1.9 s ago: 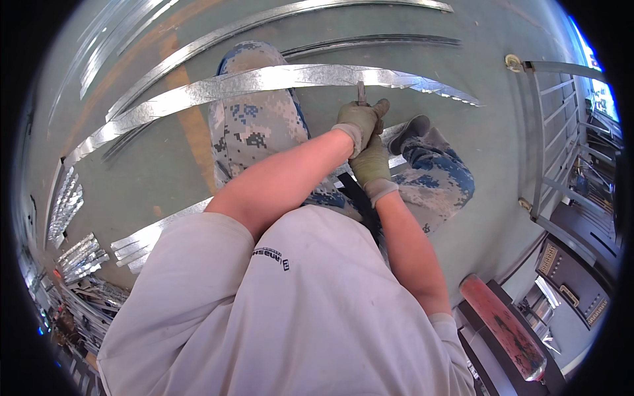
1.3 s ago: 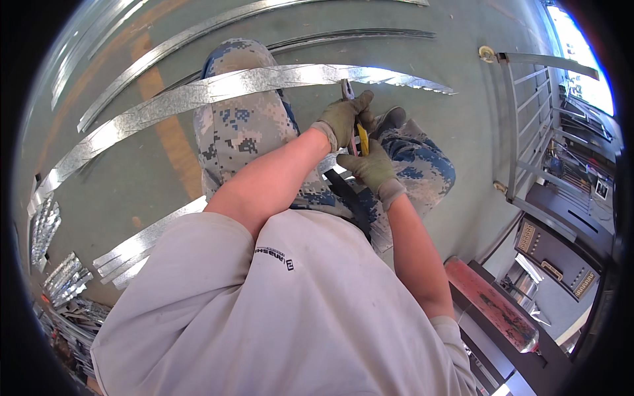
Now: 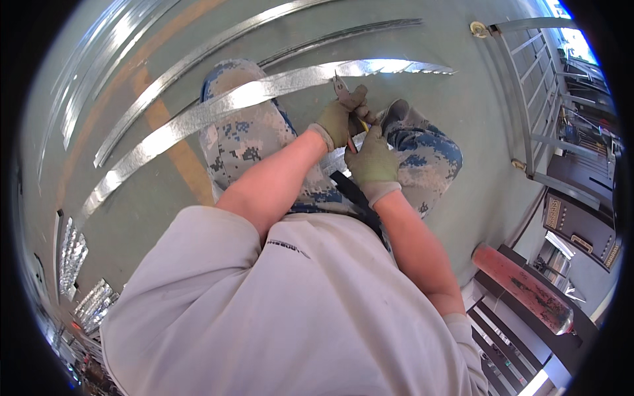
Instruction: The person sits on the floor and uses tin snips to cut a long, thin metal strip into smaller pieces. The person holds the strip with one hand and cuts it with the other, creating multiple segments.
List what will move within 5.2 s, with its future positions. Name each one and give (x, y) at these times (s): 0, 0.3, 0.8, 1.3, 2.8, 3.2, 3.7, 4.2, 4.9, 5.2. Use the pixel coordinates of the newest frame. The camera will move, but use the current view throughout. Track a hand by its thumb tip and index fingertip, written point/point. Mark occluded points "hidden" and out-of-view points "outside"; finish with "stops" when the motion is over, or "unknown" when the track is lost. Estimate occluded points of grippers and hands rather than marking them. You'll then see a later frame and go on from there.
long shiny metal strip with notched edge: (258, 91) (262, 89) (262, 87) (284, 75) (278, 80) (276, 81) (275, 81) (267, 84) (260, 85) (264, 77)
snips with yellow and red handles: (351, 113) (346, 111) (339, 105) (368, 96) (352, 117) (352, 113) (352, 111) (354, 109) (360, 103) (372, 95)
left hand: (362, 86)/(360, 102) (360, 91)/(361, 99) (286, 63)/(302, 62) (323, 53)/(331, 53) (322, 60)/(331, 59) (323, 60)/(331, 59) (323, 64)/(330, 58) (328, 62)/(334, 60) (304, 60)/(304, 61) (312, 52)/(315, 51)
right hand: (349, 151)/(376, 132) (350, 150)/(375, 121) (348, 151)/(369, 114) (374, 135)/(399, 105) (355, 144)/(357, 115) (353, 140)/(356, 112) (345, 136)/(341, 127) (355, 133)/(363, 124) (362, 133)/(372, 121) (374, 126)/(380, 115)

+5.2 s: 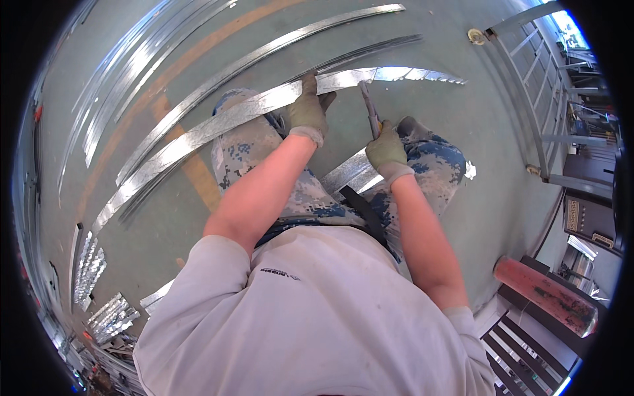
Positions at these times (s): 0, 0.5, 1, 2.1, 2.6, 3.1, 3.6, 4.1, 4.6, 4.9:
long shiny metal strip with notched edge: (267, 101) (273, 103) (269, 106) (266, 108) (262, 108) (262, 109) (263, 110) (257, 113) (258, 111) (267, 108)
snips with yellow and red handles: (371, 111) (364, 131) (349, 132) (346, 129) (349, 124) (343, 111) (349, 111) (352, 125) (350, 127) (349, 129)
left hand: (309, 75)/(313, 73) (322, 85)/(325, 76) (321, 83)/(327, 80) (322, 85)/(327, 83) (366, 108)/(353, 114) (355, 103)/(355, 111) (367, 108)/(364, 118) (360, 104)/(362, 113) stops
right hand: (376, 140)/(382, 130) (361, 158)/(361, 147) (348, 157)/(347, 146) (341, 152)/(339, 139) (340, 150)/(344, 137) (337, 155)/(352, 140) (349, 151)/(365, 129) (351, 159)/(369, 125) (353, 161)/(383, 131) (353, 162)/(380, 131)

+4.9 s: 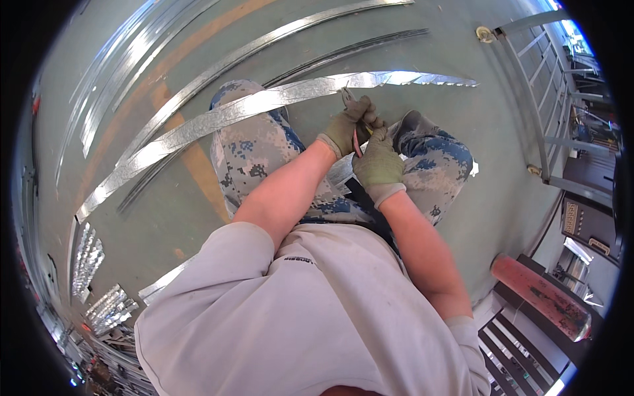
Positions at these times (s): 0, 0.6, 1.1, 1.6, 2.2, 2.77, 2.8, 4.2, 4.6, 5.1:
long shiny metal strip with notched edge: (269, 99) (269, 95) (275, 92) (273, 95) (272, 95) (271, 97) (270, 97) (267, 97) (260, 97) (268, 86)
snips with yellow and red handles: (355, 123) (355, 113) (371, 109) (359, 131) (355, 128) (353, 126) (353, 126) (359, 115) (356, 114) (373, 104)
left hand: (365, 98)/(370, 107) (293, 76)/(302, 75) (313, 71)/(321, 70) (313, 73)/(322, 71) (314, 74)/(321, 71) (313, 74)/(322, 72) (313, 74)/(322, 72) (318, 74)/(324, 72) (319, 75)/(322, 76) (307, 64)/(316, 62)
right hand: (358, 158)/(386, 126) (371, 145)/(385, 114) (387, 134)/(394, 109) (363, 167)/(358, 137) (354, 162)/(351, 133) (352, 159)/(351, 131) (352, 159)/(350, 131) (369, 145)/(377, 128) (367, 139)/(375, 124) (377, 139)/(387, 115)

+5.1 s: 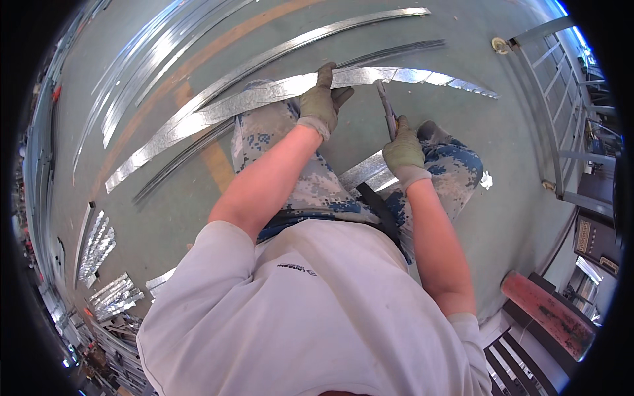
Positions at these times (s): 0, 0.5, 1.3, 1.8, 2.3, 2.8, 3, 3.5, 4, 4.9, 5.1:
long shiny metal strip with notched edge: (287, 87) (292, 98) (289, 100) (287, 101) (283, 101) (282, 103) (279, 105) (279, 103) (280, 102) (288, 97) (291, 96)
snips with yellow and red handles: (387, 109) (374, 136) (361, 132) (360, 130) (360, 129) (355, 109) (355, 110) (362, 110) (368, 117) (365, 123) (364, 121)
left hand: (325, 68)/(333, 66) (337, 79)/(345, 78) (336, 81)/(344, 80) (336, 81)/(344, 82) (356, 94)/(359, 99) (368, 104)/(367, 109) (368, 105)/(367, 109) (380, 108)/(380, 117) (379, 107)/(383, 115) (374, 98)/(380, 108) (374, 100)/(381, 109)
right hand: (391, 143)/(401, 121) (369, 161)/(370, 149) (358, 157)/(359, 146) (354, 156)/(354, 143) (352, 158)/(352, 142) (350, 150)/(367, 131) (348, 154)/(364, 136) (361, 149)/(381, 130) (367, 145)/(392, 130) (368, 153)/(392, 129) (367, 152)/(392, 128)

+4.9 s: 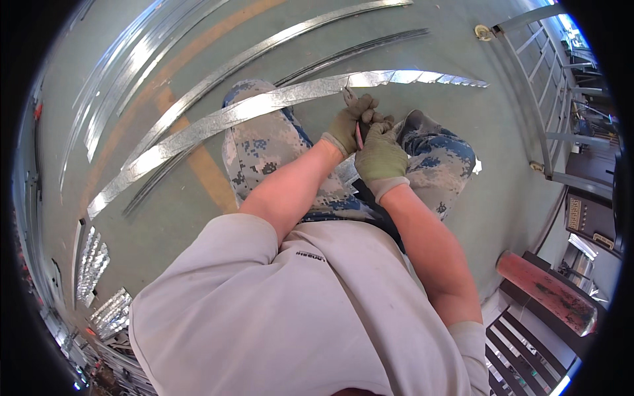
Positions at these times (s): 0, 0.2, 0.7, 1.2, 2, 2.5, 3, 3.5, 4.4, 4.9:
snips with yellow and red handles: (357, 120) (356, 117) (359, 115) (357, 114) (378, 107) (371, 108) (364, 133) (355, 128) (354, 126) (354, 122)
left hand: (365, 94)/(372, 104) (365, 96)/(372, 104) (364, 91)/(373, 107) (362, 87)/(367, 99) (316, 74)/(324, 71) (316, 80)/(321, 77) stops
right hand: (361, 149)/(384, 124) (360, 148)/(384, 122) (365, 148)/(384, 123) (364, 144)/(385, 116) (391, 134)/(405, 106) (388, 134)/(396, 113) (362, 159)/(362, 146) (352, 153)/(351, 140) (349, 150)/(346, 133) (348, 147)/(347, 134)

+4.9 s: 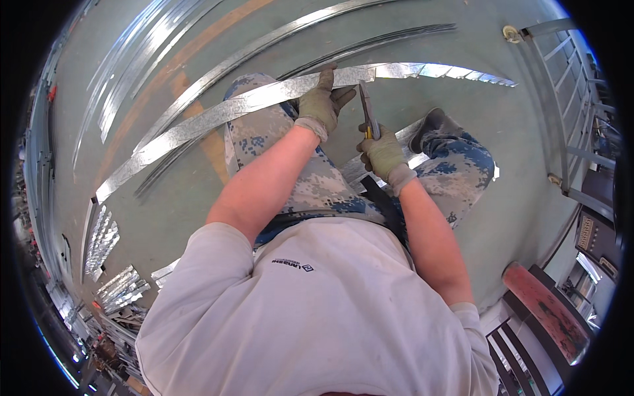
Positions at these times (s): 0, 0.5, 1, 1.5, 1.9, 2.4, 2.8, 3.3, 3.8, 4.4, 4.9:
long shiny metal strip with notched edge: (289, 89) (285, 86) (282, 88) (284, 87) (283, 90) (285, 90) (286, 92) (284, 93) stops
snips with yellow and red handles: (369, 117) (376, 104) (377, 107) (382, 105) (379, 118) (365, 126) (360, 123) (359, 122) (358, 122) (355, 101) (356, 107)
left hand: (327, 68)/(335, 65) (335, 64)/(343, 65) (332, 66)/(339, 66) (335, 68)/(338, 68) (320, 68)/(329, 68) (334, 69)/(342, 70) (330, 69)/(341, 74) (330, 70)/(340, 75) (332, 72)/(344, 76) (371, 94)/(368, 102) (372, 98)/(369, 105)
right hand: (360, 144)/(361, 129) (381, 133)/(392, 121) (379, 134)/(390, 125) (383, 125)/(396, 123) (379, 142)/(385, 131) (360, 148)/(361, 136) (354, 146)/(356, 132) (352, 146)/(353, 135) (349, 149)/(348, 132) (340, 141)/(363, 121) (344, 148)/(369, 118)

